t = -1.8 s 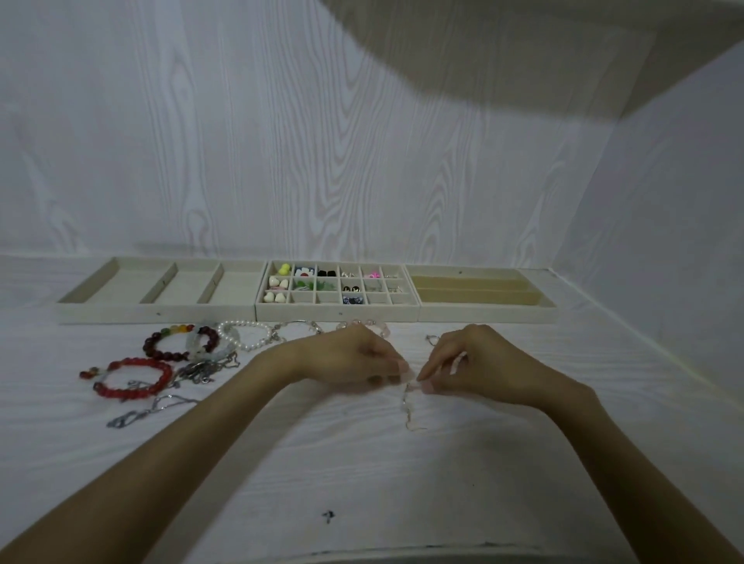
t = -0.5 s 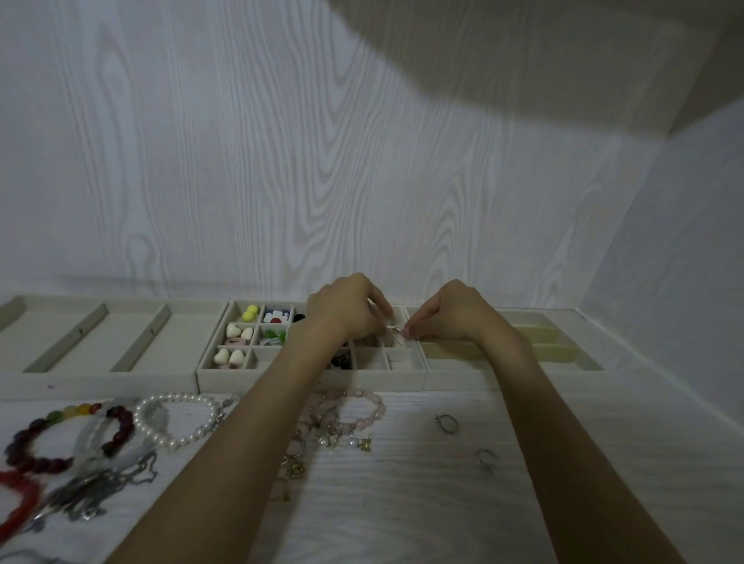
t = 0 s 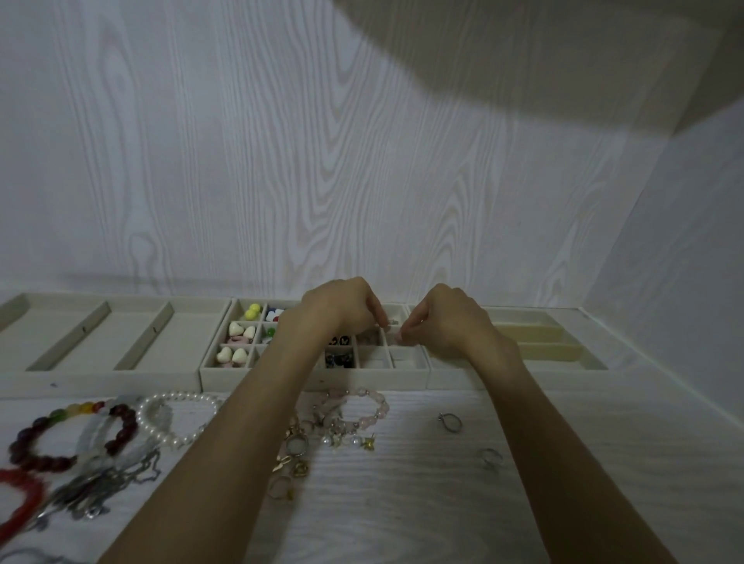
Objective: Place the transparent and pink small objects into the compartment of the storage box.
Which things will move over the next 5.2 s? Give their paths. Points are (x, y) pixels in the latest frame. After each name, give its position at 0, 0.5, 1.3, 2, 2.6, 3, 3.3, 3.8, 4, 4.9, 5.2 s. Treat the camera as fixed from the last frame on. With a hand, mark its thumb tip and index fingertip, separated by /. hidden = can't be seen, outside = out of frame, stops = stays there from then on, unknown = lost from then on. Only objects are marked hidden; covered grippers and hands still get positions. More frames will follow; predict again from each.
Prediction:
pearl and gold earring: (364, 442) (364, 442) (364, 442) (364, 442) (364, 442) (364, 442) (364, 442) (359, 429) (348, 422) (318, 408) (308, 405)
left hand: (376, 322)/(392, 328) (374, 331)/(399, 335) (387, 323)/(409, 318) (374, 322)/(401, 323) (356, 261)/(381, 250) (256, 378)/(277, 378) (295, 403)/(316, 396) (318, 443)/(335, 413) (343, 442)/(346, 398) (305, 410)/(316, 409) (296, 400)/(304, 420)
right hand: (392, 336)/(398, 332) (427, 334)/(404, 331) (416, 337)/(407, 329) (432, 337)/(399, 343) (412, 315)/(388, 301) (367, 433)/(360, 423) (370, 442)/(363, 447) (367, 414)/(360, 423) (343, 414)/(348, 440) (311, 407)/(308, 395) (309, 398)/(313, 392)

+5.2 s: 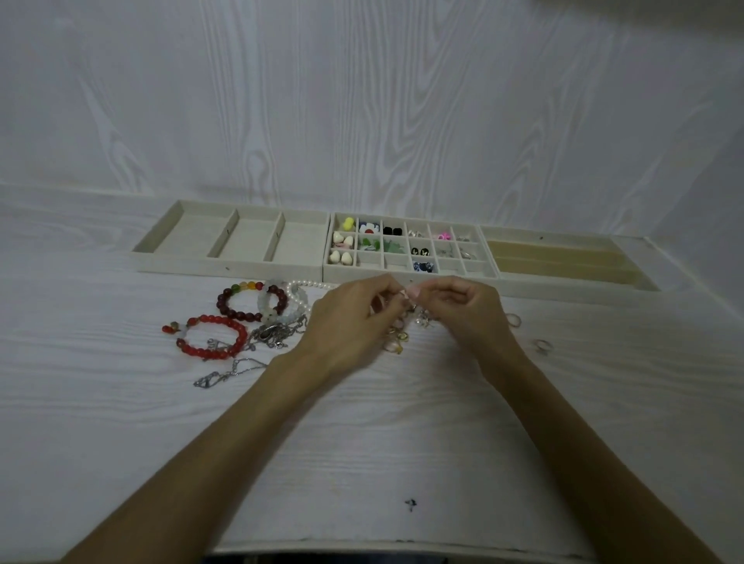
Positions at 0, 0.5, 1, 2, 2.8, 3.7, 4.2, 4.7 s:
pearl and gold earring: (410, 295) (409, 292) (408, 231) (363, 266) hidden (363, 266) stops
pearl and gold earring: (422, 321) (422, 321) (422, 321) (422, 321) (422, 321) (415, 296) (409, 295) (387, 242)
left hand: (407, 290)/(410, 305) (413, 290)/(416, 300) (362, 226)/(374, 223) (347, 236)/(359, 230) (380, 267)/(395, 264) (409, 289)/(423, 297) (412, 298)/(400, 279) (382, 253)/(385, 227)
right hand: (412, 290)/(414, 287) (416, 291)/(413, 280) (409, 232)/(409, 223) (358, 257)/(360, 253) (435, 314)/(432, 308) (413, 301)/(412, 281) (414, 294)/(416, 288) (393, 235)/(391, 231)

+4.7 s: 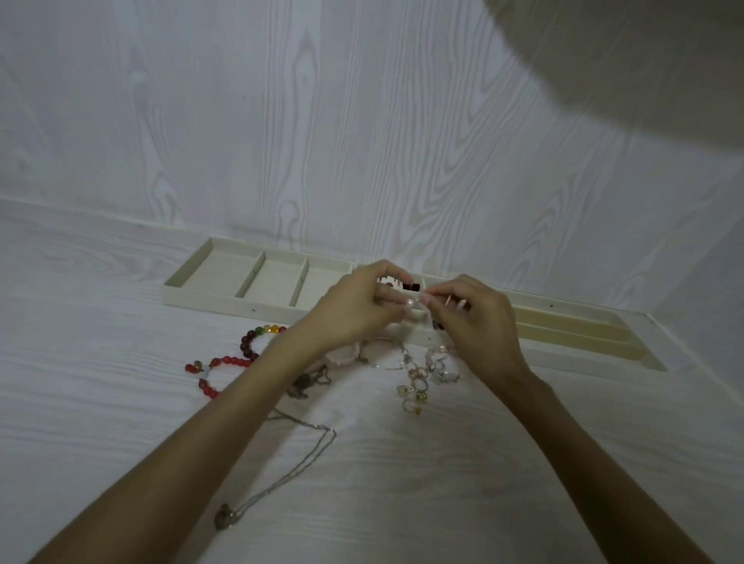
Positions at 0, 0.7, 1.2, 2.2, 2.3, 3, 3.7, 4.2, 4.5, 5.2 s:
pearl and gold earring: (414, 301) (394, 316) stops
gold lock-shaped earring: (421, 397) (421, 397) (421, 397) (421, 397) (421, 397) (421, 397) (421, 397) (418, 399) (426, 371) (429, 353)
left hand: (411, 313)/(415, 288) (361, 260)/(370, 257) (373, 263)/(378, 268) (375, 300)/(395, 303) (373, 300)/(395, 305) (377, 301)/(397, 305) (386, 310)/(409, 308) (421, 376)/(427, 373) (407, 369)/(430, 364) (426, 355)/(435, 347)
right hand: (422, 297)/(420, 292) (392, 311)/(390, 310) (383, 312)/(384, 313) (421, 304)/(386, 315) (421, 303)/(386, 311) (415, 305)/(384, 311) (446, 365)/(431, 359) (418, 407)/(413, 390) (430, 366)/(424, 377) (430, 359)/(432, 352)

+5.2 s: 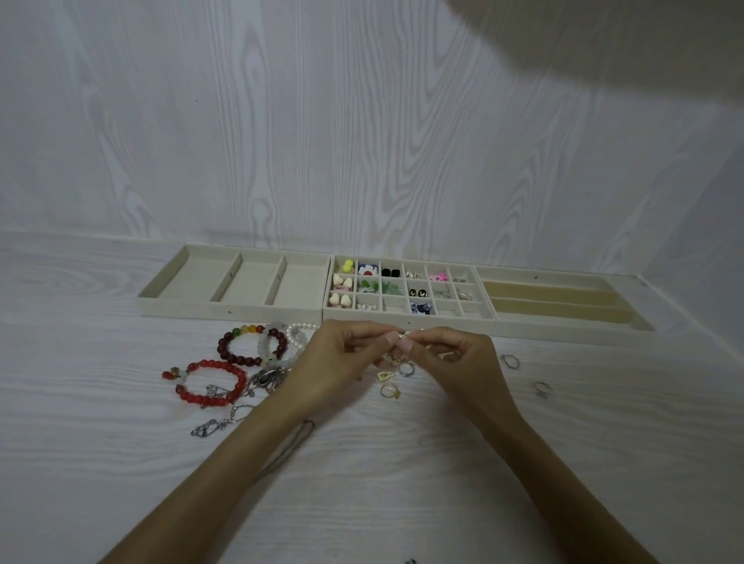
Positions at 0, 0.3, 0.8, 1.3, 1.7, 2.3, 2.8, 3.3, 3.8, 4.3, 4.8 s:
gold lock-shaped earring: (401, 336) (406, 343) (426, 308) (433, 304) (418, 272) (393, 298) (392, 310) stops
left hand: (396, 338)/(406, 330) (401, 337)/(405, 346) (422, 307)/(425, 307) (429, 303)/(432, 300) (414, 264)/(416, 264) (368, 264)/(368, 267) (364, 262)/(363, 267) (368, 262)/(367, 270) (378, 279)/(376, 284) (378, 279)/(376, 283) (382, 300)/(388, 301)
right hand: (402, 342)/(402, 335) (408, 335)/(403, 337) (440, 313)/(428, 303) (438, 303)/(438, 298) (419, 269)/(413, 277) (391, 294)/(393, 291) (390, 308)/(391, 305) (384, 309)/(401, 299) (392, 307)/(405, 305) (392, 304)/(406, 302) (407, 354)/(401, 348)

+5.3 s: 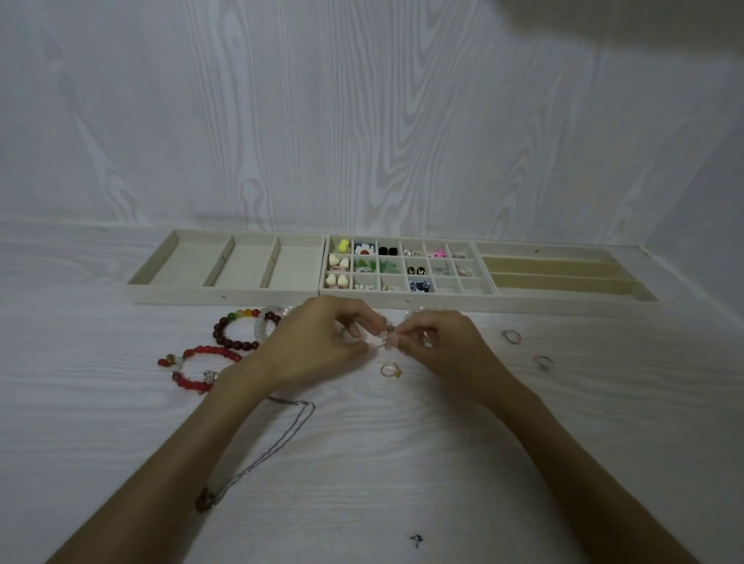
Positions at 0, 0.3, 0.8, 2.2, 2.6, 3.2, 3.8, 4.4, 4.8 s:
gold lock-shaped earring: (386, 342) (390, 335) (393, 317) (399, 286) (397, 289) stops
left hand: (374, 344)/(391, 333) (399, 345)/(401, 330) (388, 323)/(394, 317) (357, 233)/(357, 230) (360, 239)/(360, 233) (382, 271)/(400, 278) (380, 274)/(401, 281) (379, 270)/(400, 270) (380, 269)/(402, 272)
right hand: (388, 336)/(387, 339) (392, 326)/(387, 343) (396, 312)/(397, 311) (390, 282)/(397, 286) (389, 277)/(397, 284) (421, 267)/(387, 280) (417, 266)/(385, 280) (418, 263)/(381, 270) (418, 264)/(385, 272)

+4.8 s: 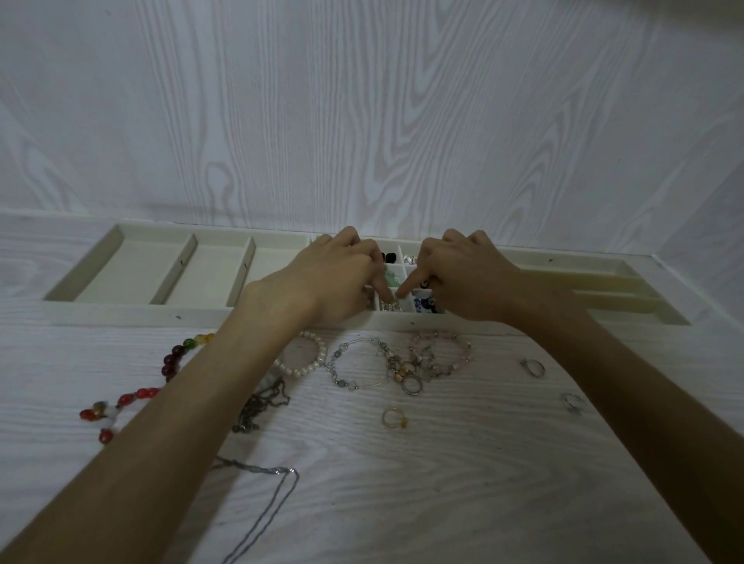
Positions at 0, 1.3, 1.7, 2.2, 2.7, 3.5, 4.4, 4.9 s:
small translucent pink hoop: hidden hidden hidden (392, 378) (398, 376) (462, 330) (482, 256) (464, 294)
gold ring with charm: (394, 419) (394, 419) (394, 414) (436, 424) stops
rose gold ring: (402, 373) (402, 373) (405, 373) (408, 372) (432, 397) (437, 405) stops
left hand: (380, 284)/(405, 286) (363, 246)/(388, 229) (370, 421)/(387, 398) (318, 374)/(336, 382) (412, 377)/(416, 359) (454, 318)/(456, 331) (479, 241)/(476, 244) (450, 289)/(456, 280)
right hand: (426, 278)/(385, 286) (434, 334)/(411, 319) (390, 427)/(380, 403) (424, 361)/(406, 354) (436, 389)/(418, 381) (466, 335)/(465, 309) (489, 246)/(483, 241) (464, 295)/(460, 290)

